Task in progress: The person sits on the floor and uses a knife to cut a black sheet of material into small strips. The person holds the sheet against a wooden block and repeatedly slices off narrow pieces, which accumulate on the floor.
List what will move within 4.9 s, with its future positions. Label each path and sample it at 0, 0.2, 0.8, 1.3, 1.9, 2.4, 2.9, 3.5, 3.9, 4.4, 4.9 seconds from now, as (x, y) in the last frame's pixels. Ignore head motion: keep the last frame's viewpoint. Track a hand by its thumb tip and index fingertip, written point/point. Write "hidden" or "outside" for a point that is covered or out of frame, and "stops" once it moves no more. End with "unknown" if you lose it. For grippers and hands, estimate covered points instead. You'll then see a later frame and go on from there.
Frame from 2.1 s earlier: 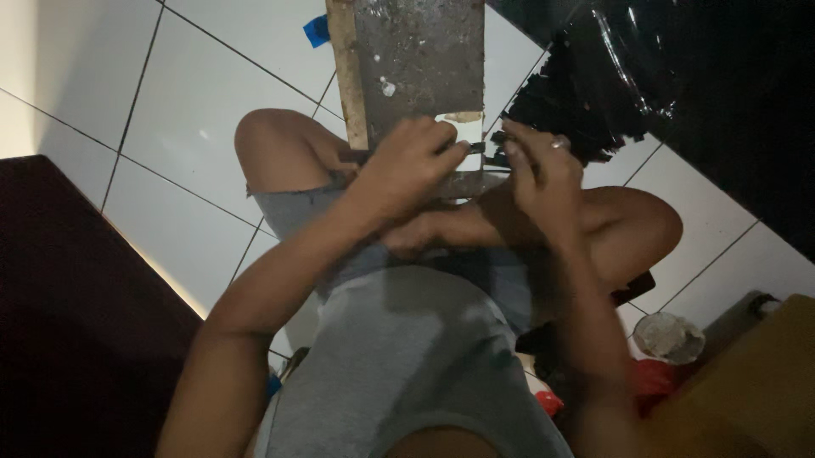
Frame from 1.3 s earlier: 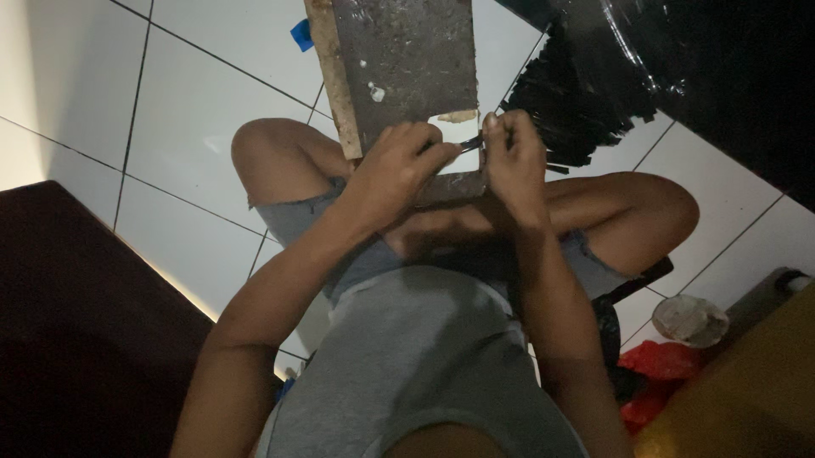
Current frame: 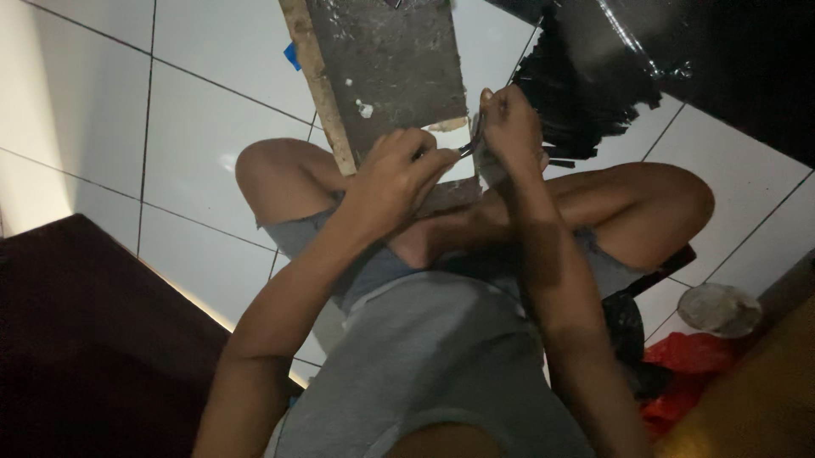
black plastic strip: (469, 148) (470, 147) (515, 118) (608, 62) (618, 69) hidden hidden hidden hidden hidden hidden
black plastic strip: hidden hidden hidden hidden hidden outside (393, 144) (370, 151) (373, 154) (394, 153) (443, 141)
left hand: (444, 169)/(451, 155) (442, 170)/(455, 155) (444, 182)/(474, 142) (439, 171)/(463, 139) (395, 86)/(398, 61) outside (375, 166)/(387, 137) (418, 159)/(421, 136) (416, 162)/(421, 147) (419, 163)/(431, 147) (411, 161)/(430, 144)
right hand: (487, 95)/(494, 110) (486, 92)/(494, 105) (574, 67)/(572, 78) (640, 109)/(640, 107) (656, 122)/(665, 113) (618, 144)/(622, 133) (565, 131)/(569, 119) (441, 148)/(433, 131) (456, 152)/(440, 139) (471, 125)/(470, 122) (472, 112)/(471, 128)

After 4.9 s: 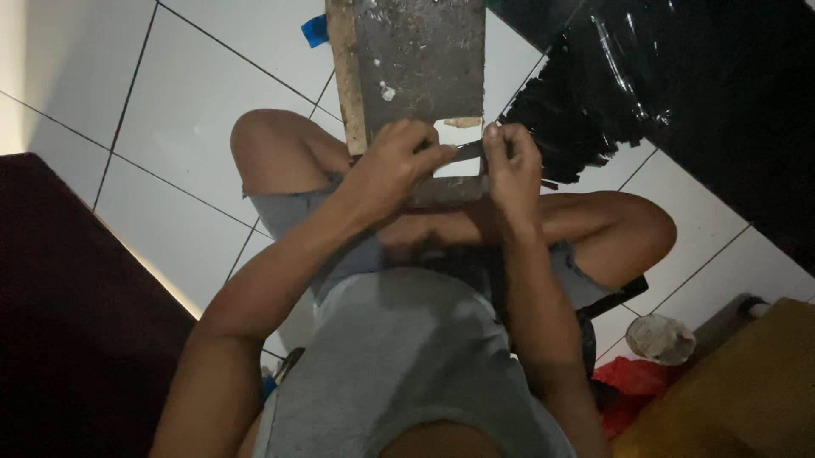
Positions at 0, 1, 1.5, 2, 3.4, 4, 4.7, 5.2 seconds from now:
black plastic strip: (461, 151) (485, 149) (516, 135) (490, 134) (398, 148) (468, 153) (473, 153) (475, 153)
left hand: (430, 164)/(452, 151) (448, 163)/(472, 153) (452, 167)/(487, 147) (474, 147)/(484, 131) (432, 171)/(447, 154) (437, 170)/(453, 157) (445, 167)/(460, 157) (448, 164)/(464, 155)
right hand: (492, 129)/(486, 145) (512, 117)/(511, 127) (564, 103)/(564, 114) (468, 229)/(487, 219) (484, 167)/(477, 153) (492, 133)/(488, 149) (499, 124)/(495, 138) (501, 113)/(499, 129)

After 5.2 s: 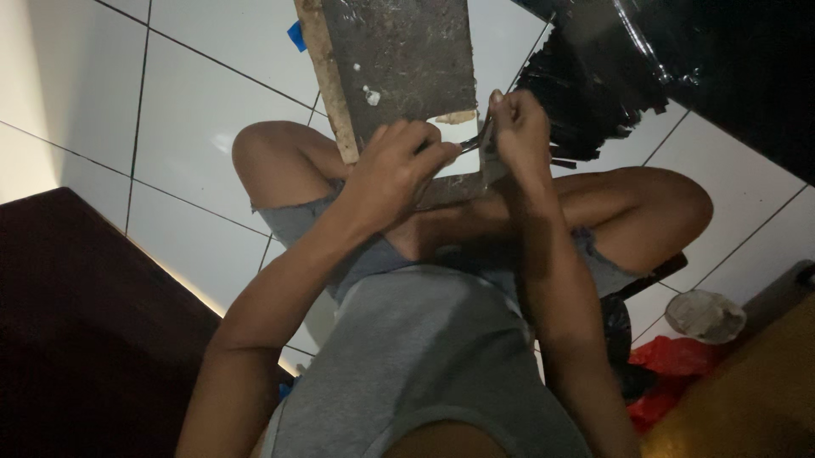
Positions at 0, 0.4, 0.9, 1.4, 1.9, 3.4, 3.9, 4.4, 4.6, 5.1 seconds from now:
black plastic strip: (470, 144) (472, 140) (478, 133) (522, 118) (637, 50) hidden hidden hidden hidden hidden
black plastic strip: hidden hidden hidden hidden hidden (384, 152) (383, 152) (402, 159) (406, 159) (460, 143)
left hand: (439, 161)/(454, 150) (441, 159)/(455, 148) (443, 165)/(466, 147) (451, 171)/(487, 138) (451, 148)/(467, 126) (428, 158)/(430, 133) (420, 162)/(432, 147) (430, 165)/(439, 150) (432, 163)/(448, 147) (430, 163)/(448, 149)
right hand: (497, 96)/(497, 113) (495, 86)/(499, 103) (495, 84)/(501, 97) (567, 74)/(564, 82) (645, 114)/(649, 104) (452, 149)/(448, 136) (475, 163)/(451, 146) (477, 129)/(476, 131) (469, 121)/(474, 132) (488, 110)/(489, 125)

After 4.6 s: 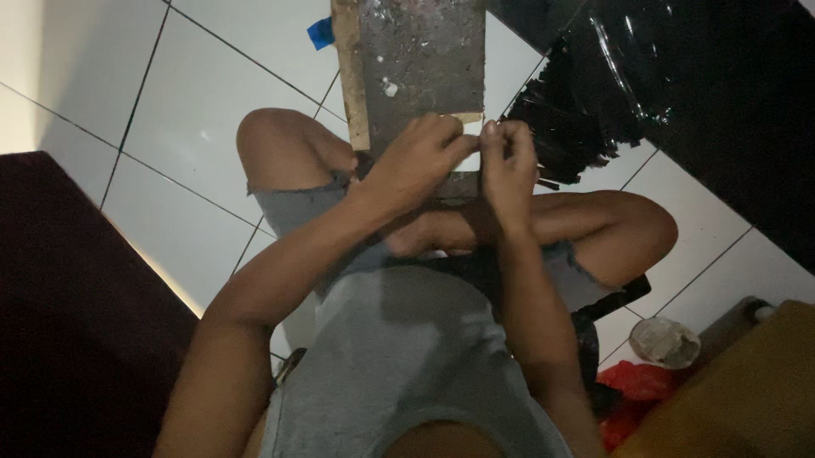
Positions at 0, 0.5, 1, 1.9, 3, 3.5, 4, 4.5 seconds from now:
black plastic strip: (427, 153) (479, 145) (489, 144) (562, 147) (540, 151) (551, 154) (504, 120) (411, 135)
left hand: (454, 158)/(472, 144) (452, 158)/(471, 146) (458, 157)/(476, 144) (466, 153)/(475, 139) (470, 166)/(482, 149) (483, 171)/(504, 150) (482, 187)/(524, 158) (446, 155)/(453, 133)
right hand: (491, 125)/(493, 137) (506, 118)/(505, 134) (516, 109)/(516, 124) (640, 123)/(640, 123) (514, 141)/(506, 145) (527, 137)/(518, 153) (480, 183)/(481, 162) (480, 149)/(482, 138)

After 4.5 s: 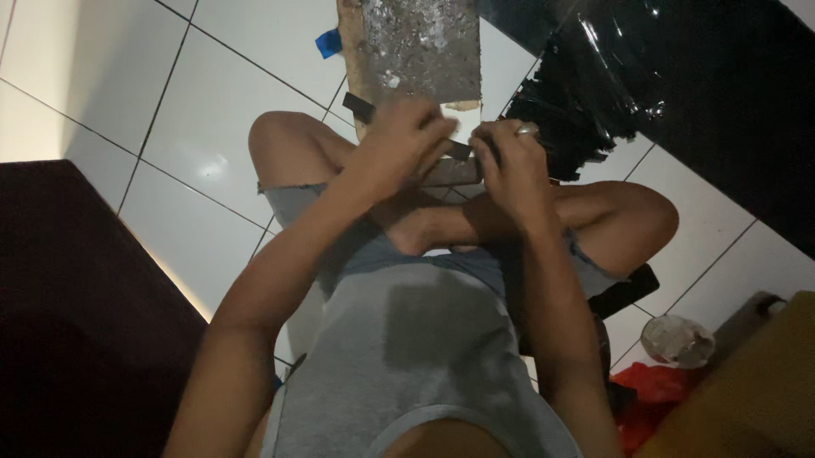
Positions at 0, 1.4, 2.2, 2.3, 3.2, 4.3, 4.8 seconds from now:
black plastic strip: (410, 129) (428, 151) (483, 142) (485, 141) (489, 143) (514, 118) (631, 82)
left hand: (445, 147)/(451, 125) (471, 152)/(476, 136) (459, 159)/(476, 144) (460, 158)/(477, 144) (466, 152)/(479, 142) (473, 162)/(501, 136) (473, 162)/(496, 133)
right hand: (477, 140)/(479, 129) (497, 125)/(492, 133) (505, 116)/(502, 136) (505, 115)/(503, 135) (508, 101)/(511, 118) (544, 81)/(544, 92) (653, 119)/(653, 124)

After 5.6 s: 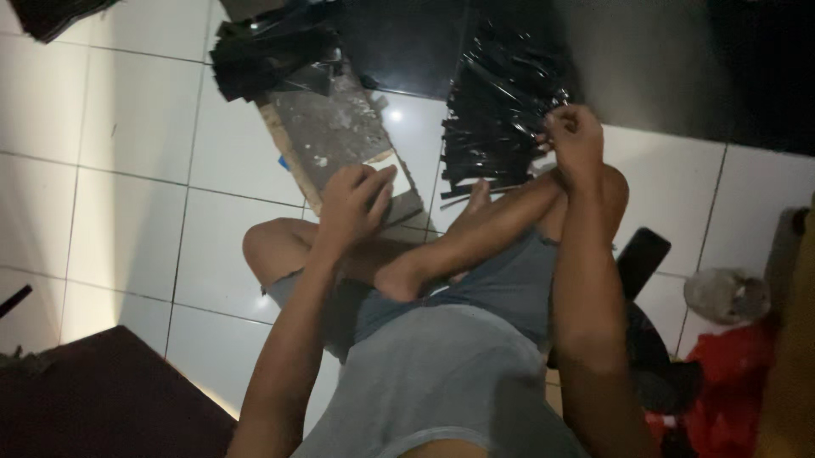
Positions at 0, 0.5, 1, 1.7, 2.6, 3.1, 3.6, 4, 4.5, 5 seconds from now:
black plastic strip: hidden hidden (244, 33) (318, 186) (327, 194) (351, 196) (392, 172) (401, 170) (410, 160) (429, 144)
left hand: (387, 188)/(391, 170) (292, 95)/(286, 73) (260, 48)/(259, 31) (352, 188)/(344, 167) (353, 197)/(362, 176) (373, 189)/(374, 176) (365, 195)/(371, 178) (369, 194)/(373, 176) (371, 190)/(378, 171) (381, 193)/(393, 165)
right hand: (547, 119)/(551, 116) (502, 154)/(509, 145) (488, 162)/(492, 153) (384, 175)/(375, 158) (403, 178)/(373, 168) (394, 151)/(402, 158) (411, 141)/(419, 153) (420, 132)/(430, 144) (428, 126)/(437, 138) (465, 109)/(471, 119)

